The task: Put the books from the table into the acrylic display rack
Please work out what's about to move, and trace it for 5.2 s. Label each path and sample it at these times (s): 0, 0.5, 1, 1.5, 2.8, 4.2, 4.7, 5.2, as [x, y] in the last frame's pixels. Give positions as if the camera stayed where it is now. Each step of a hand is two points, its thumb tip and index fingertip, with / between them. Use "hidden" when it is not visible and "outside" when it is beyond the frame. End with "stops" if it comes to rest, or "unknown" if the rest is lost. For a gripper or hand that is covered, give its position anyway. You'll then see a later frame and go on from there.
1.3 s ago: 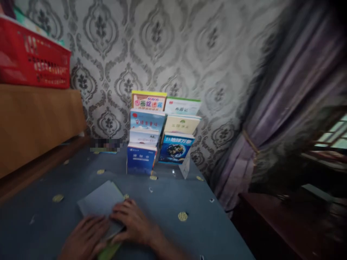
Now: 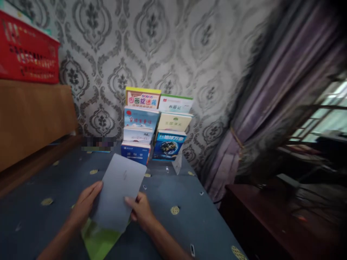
gray notebook: [119, 191] [133, 201] [143, 203] [148, 206] [183, 108] [176, 122] stops
left hand: [104, 181]/[104, 185] [114, 194]/[116, 193] [126, 193]/[128, 188] [135, 186]/[130, 191] [176, 92]/[182, 90] [168, 115]/[173, 115] [166, 115]/[171, 114] [164, 117]/[170, 116]
right hand: [125, 198]/[124, 200] [143, 209]/[137, 207] [159, 200]/[158, 205] [166, 195]/[168, 203] [212, 100]/[213, 104] [189, 120]/[191, 121] [188, 118]/[188, 118] [186, 122]/[185, 121]

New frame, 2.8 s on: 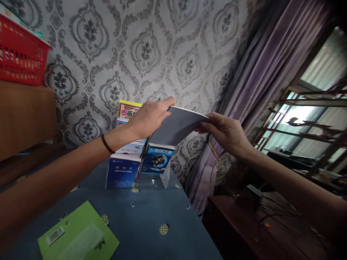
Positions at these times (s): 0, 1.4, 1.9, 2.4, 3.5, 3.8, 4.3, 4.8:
gray notebook: [175, 127] [165, 137] [164, 136] [164, 137] [165, 139] [164, 139] stops
left hand: [170, 113]/[174, 112] [158, 130]/[163, 130] [156, 130]/[161, 129] [155, 132]/[160, 131] [152, 136]/[155, 135] [153, 137]/[157, 136] [155, 124]/[158, 126] unknown
right hand: [199, 124]/[198, 126] [177, 136]/[179, 137] [176, 134]/[176, 133] [174, 138]/[173, 136] stops

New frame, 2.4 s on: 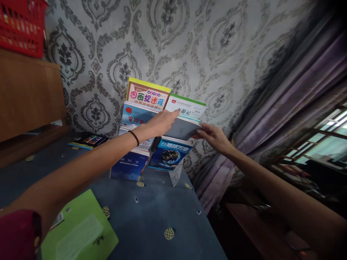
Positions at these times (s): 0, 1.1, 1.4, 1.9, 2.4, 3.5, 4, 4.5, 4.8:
left hand: [170, 122]/[176, 121] [165, 127]/[169, 126] [167, 128]/[171, 128] [172, 112]/[175, 115] unknown

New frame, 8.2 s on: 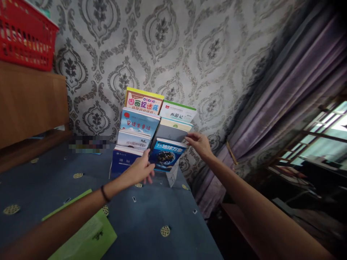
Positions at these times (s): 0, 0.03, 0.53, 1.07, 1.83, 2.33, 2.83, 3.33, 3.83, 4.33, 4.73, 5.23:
green book with a girl on the cover: [82, 231] [82, 231] [82, 231] [61, 232] [93, 234] [103, 232] [99, 241] [98, 235] [99, 232] [105, 222] [112, 237] [109, 239]
left hand: [154, 167]/[152, 152] [151, 172]/[151, 158] [64, 205]/[71, 202] [68, 214]/[72, 208] [65, 248]/[82, 230] [85, 241]/[98, 224] [82, 242]/[91, 222] outside/[94, 238] outside/[108, 233] [97, 228]/[95, 230] [88, 230]/[85, 231] [96, 209]/[100, 205]
right hand: [184, 137]/[185, 137] [184, 137]/[186, 137] [124, 212]/[123, 207] [87, 242]/[92, 217] [100, 224]/[105, 203] [121, 215]/[122, 198] [121, 214]/[121, 198] [121, 212]/[121, 199] [123, 209]/[120, 202] [135, 198]/[129, 193] [130, 205]/[129, 201] [104, 214]/[100, 202]

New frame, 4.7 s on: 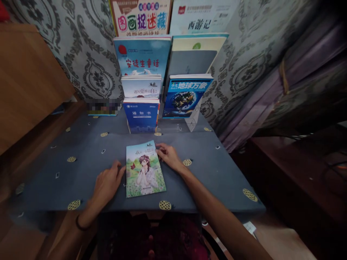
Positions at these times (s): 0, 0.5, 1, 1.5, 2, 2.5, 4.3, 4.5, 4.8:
green book with a girl on the cover: [144, 169] [143, 170] [143, 170] [143, 170] [143, 170] [143, 170] [140, 153] [140, 154] [140, 156]
left hand: [125, 167]/[124, 168] [127, 155]/[130, 152] [128, 155]/[130, 152] [127, 155]/[130, 152] [132, 164]/[132, 155] [135, 173]/[135, 161] [125, 136]/[133, 140] [127, 137]/[130, 139] [127, 139]/[128, 136]
right hand: [154, 149]/[152, 147] [134, 157]/[128, 150] [150, 155]/[148, 145] [153, 182]/[151, 166] [150, 194]/[151, 169] [150, 194]/[150, 169] [149, 143]/[143, 144] [149, 145]/[141, 148] [149, 150]/[140, 151]

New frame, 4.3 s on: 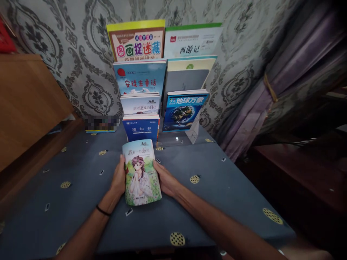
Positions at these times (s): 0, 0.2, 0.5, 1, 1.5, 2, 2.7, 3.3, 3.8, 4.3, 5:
green book with a girl on the cover: [142, 173] [143, 173] [143, 177] [144, 185] [146, 188] [144, 185] [145, 186] [143, 189] [142, 195] stops
left hand: [125, 154]/[133, 158] [127, 155]/[130, 157] [128, 157]/[128, 154] [135, 170]/[124, 154] [141, 178]/[135, 157] [139, 180]/[135, 158] [146, 181]/[149, 169] [143, 157]/[144, 153] [148, 157]/[150, 161] [145, 158]/[145, 164] [144, 157]/[144, 164]
right hand: [151, 161]/[144, 162] [151, 164]/[143, 166] [152, 170]/[142, 170] [155, 180]/[144, 176] [154, 179]/[143, 173] [153, 176]/[139, 174] [153, 170]/[143, 169] [149, 181]/[144, 177] [149, 175]/[147, 165] [147, 165]/[145, 156] [151, 211]/[155, 186]

